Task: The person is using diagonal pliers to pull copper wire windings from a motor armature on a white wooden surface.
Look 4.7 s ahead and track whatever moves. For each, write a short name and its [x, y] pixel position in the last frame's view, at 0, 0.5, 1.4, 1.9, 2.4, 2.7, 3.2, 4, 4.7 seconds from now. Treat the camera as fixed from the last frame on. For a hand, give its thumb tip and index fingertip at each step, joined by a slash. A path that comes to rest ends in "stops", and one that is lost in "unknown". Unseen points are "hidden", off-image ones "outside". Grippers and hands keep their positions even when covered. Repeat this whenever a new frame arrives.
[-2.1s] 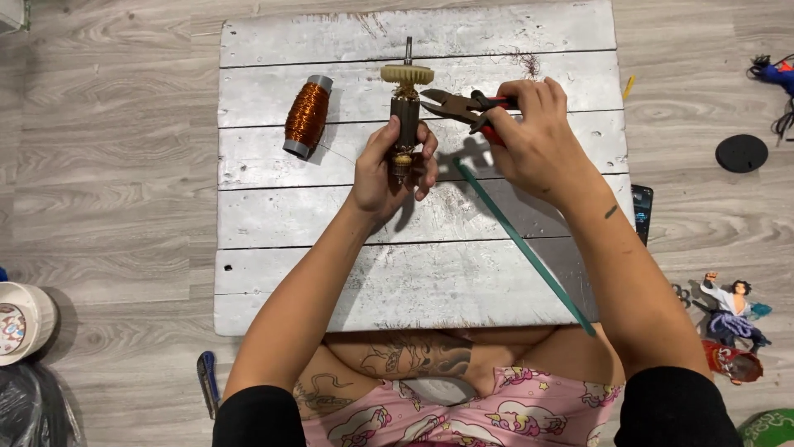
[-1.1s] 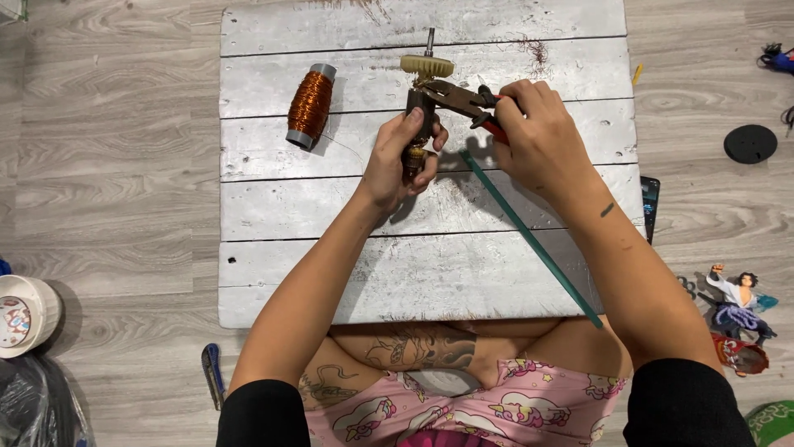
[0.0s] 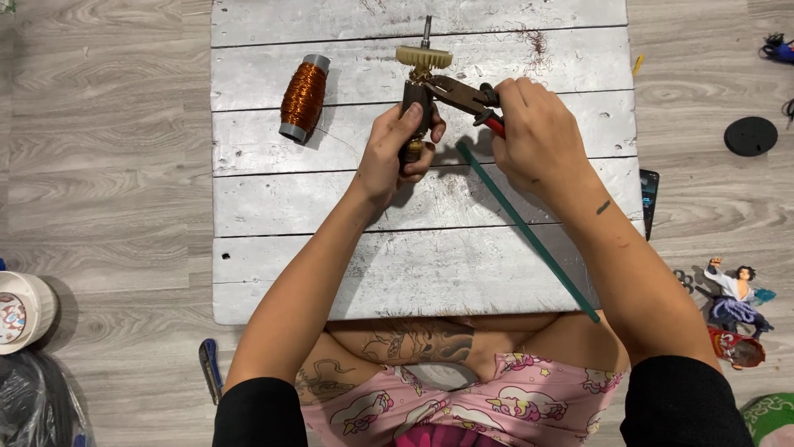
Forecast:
motor armature with cream fan: [417, 102] [413, 92] [418, 100] [397, 128] [397, 142] [403, 147] [401, 144] [391, 145] [387, 125]
red-handled diagonal pliers: [484, 106] [478, 117] [485, 118] [465, 144] [460, 143] [460, 142] [459, 140] [451, 139] [467, 121]
left hand: [418, 106]/[438, 120] [425, 103]/[426, 115] [435, 106]/[435, 120] [427, 116]/[413, 66] [397, 100]/[406, 111] [400, 96]/[410, 101] [391, 89]/[409, 96] [379, 78]/[395, 102] [375, 81]/[391, 93]
right hand: [505, 127]/[500, 101] [488, 156]/[484, 136] [499, 146]/[496, 138] [480, 159]/[485, 149] [482, 170]/[476, 150] [480, 168]/[473, 147] [480, 167]/[472, 148] [466, 159]/[462, 143] [492, 149]/[474, 99]

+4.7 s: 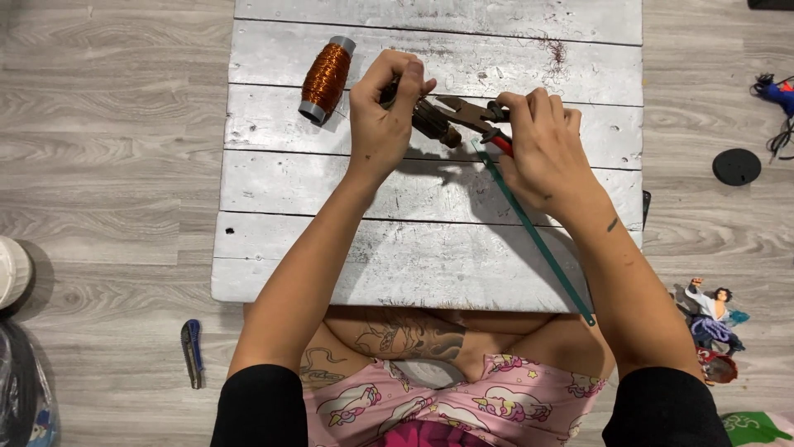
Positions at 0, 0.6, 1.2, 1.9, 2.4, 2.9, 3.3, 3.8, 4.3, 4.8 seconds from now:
motor armature with cream fan: [422, 115] [429, 136] [422, 154] [436, 137] [435, 135] [428, 95] [430, 104] [429, 107] [436, 99] [434, 94]
red-handled diagonal pliers: [490, 122] [484, 134] [477, 148] [476, 143] [472, 145] [471, 128] [473, 134] [477, 138] [483, 130] [487, 123]
left hand: [418, 68]/[428, 84] [424, 72]/[434, 102] [430, 80]/[443, 118] [430, 79]/[439, 101] [436, 84]/[443, 79] [448, 116]/[453, 108] [411, 90]/[440, 124] [397, 77]/[439, 130] [437, 85]/[455, 106] [440, 97]/[451, 104]
right hand: [511, 152]/[501, 100] [502, 159]/[498, 119] [493, 170]/[491, 147] [490, 172]/[489, 175] [489, 181]/[475, 166] [477, 167]/[474, 159] [481, 175]/[478, 167] [489, 186]/[478, 178] [492, 176]/[486, 167] [493, 156]/[497, 144]

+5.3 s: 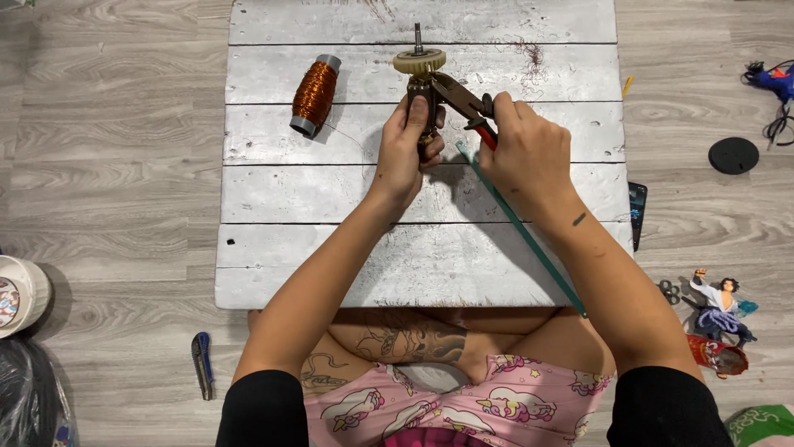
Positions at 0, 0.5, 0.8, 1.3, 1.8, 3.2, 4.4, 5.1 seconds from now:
motor armature with cream fan: [421, 101] [436, 115] [443, 126] [435, 122] [422, 115] [420, 92] [434, 92] [418, 96]
red-handled diagonal pliers: [480, 114] [495, 112] [497, 114] [498, 113] [480, 121] [477, 144] [475, 128] [466, 128]
left hand: [417, 96]/[435, 105] [419, 96]/[452, 121] [423, 104]/[455, 135] [422, 105]/[450, 133] [406, 95]/[437, 122] [431, 108]/[416, 68] [433, 110]/[420, 72] [428, 102]/[423, 108]
right hand: [493, 135]/[500, 121] [502, 121]/[503, 112] [508, 117]/[494, 94] [508, 129]/[503, 85] [497, 148]/[491, 119] [495, 184]/[482, 171] [487, 148]/[495, 135] [485, 138]/[491, 125]

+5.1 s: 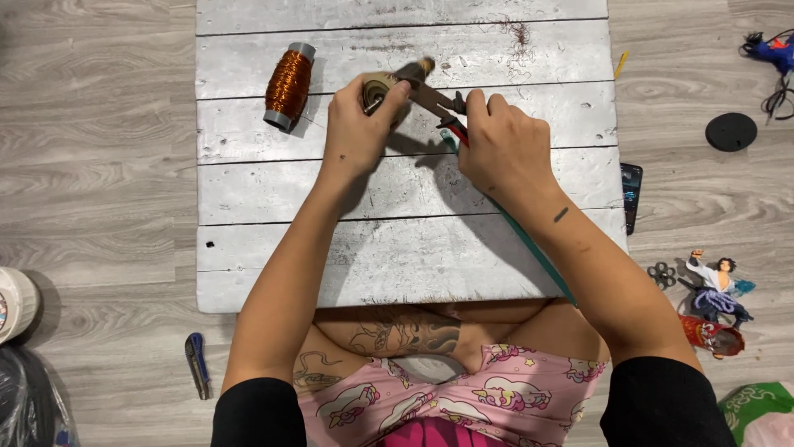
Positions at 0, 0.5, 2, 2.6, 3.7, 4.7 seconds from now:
motor armature with cream fan: [399, 82] [390, 72] [376, 148] [376, 100] [404, 122] [351, 102]
red-handled diagonal pliers: [453, 114] [447, 121] [444, 140] [447, 130] [456, 191] [533, 109]
left hand: [410, 89]/[407, 94] [413, 97]/[382, 65] [388, 127]/[380, 115] [394, 83]/[374, 81] [413, 134]/[391, 102] [339, 82]/[334, 68]
right hand: [474, 124]/[479, 110] [460, 149]/[462, 139] [465, 156]/[453, 127] [465, 148]/[460, 148] [481, 232]/[466, 217] [553, 150]/[507, 126]

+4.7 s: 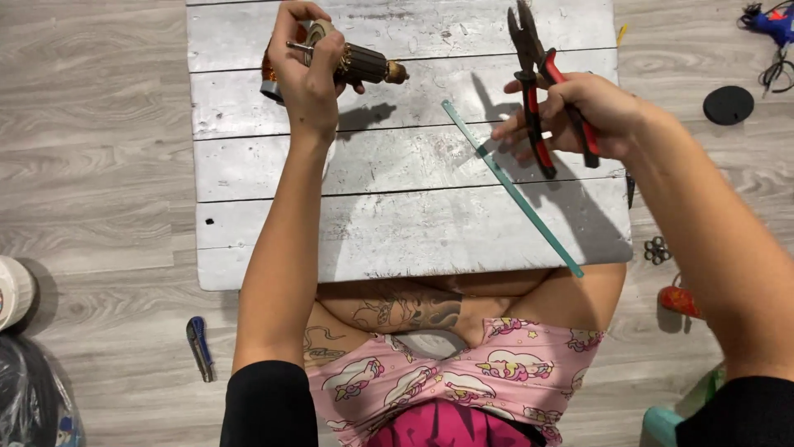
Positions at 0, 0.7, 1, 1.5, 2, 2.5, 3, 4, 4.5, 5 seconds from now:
motor armature with cream fan: [349, 61] [369, 83] [378, 94] [380, 88] [388, 81] [390, 81] [392, 83] [394, 80] [408, 70] [407, 49]
red-handled diagonal pliers: [538, 72] [557, 75] [485, 82] [445, 89] [448, 86] [465, 76] [460, 82] [458, 91] stops
left hand: [336, 37]/[330, 21] [372, 53]/[366, 37] [373, 52]/[387, 51] [395, 45]/[392, 55] [377, 56]/[391, 35] [384, 60]/[395, 36] [389, 63]/[401, 38] [402, 65]/[386, 38] [431, 107]/[413, 40] [426, 71]/[425, 46]
right hand: [559, 115]/[509, 92] [562, 119]/[550, 108] [509, 109]/[503, 62] [469, 109]/[456, 64] [471, 104]/[464, 63] [492, 87]/[475, 44] [480, 93]/[472, 55] [472, 102]/[477, 87] [475, 108]/[475, 107] [472, 123]/[472, 120]

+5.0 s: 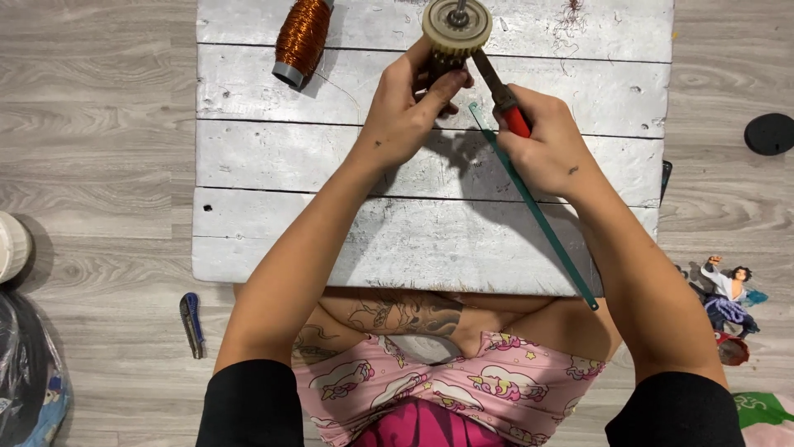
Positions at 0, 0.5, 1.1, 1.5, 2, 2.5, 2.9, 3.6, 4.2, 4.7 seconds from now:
motor armature with cream fan: [448, 52] [446, 37] [451, 60] [439, 73] [435, 76] [432, 78] [432, 71] [432, 90] [439, 98] [442, 92]
red-handled diagonal pliers: [504, 99] [502, 94] [503, 101] [497, 117] [494, 122] [495, 126] [494, 118] [529, 99] [523, 107] [512, 111]
left hand: [466, 80]/[469, 50] [454, 57]/[447, 22] [457, 67]/[477, 52] [490, 103]/[478, 99] [493, 104]/[478, 105] [495, 110]/[480, 107] [485, 93]/[475, 84] [418, 85]/[452, 99] [427, 99]/[456, 110] [437, 93]/[473, 84]
right hand: [509, 139]/[509, 136] [503, 130]/[509, 136] [504, 140]/[499, 133] [502, 156]/[488, 145] [502, 165]/[498, 156] [500, 171]/[492, 160] [495, 159]/[488, 151] [536, 126]/[543, 77] [533, 132]/[541, 80] [525, 133]/[523, 81]

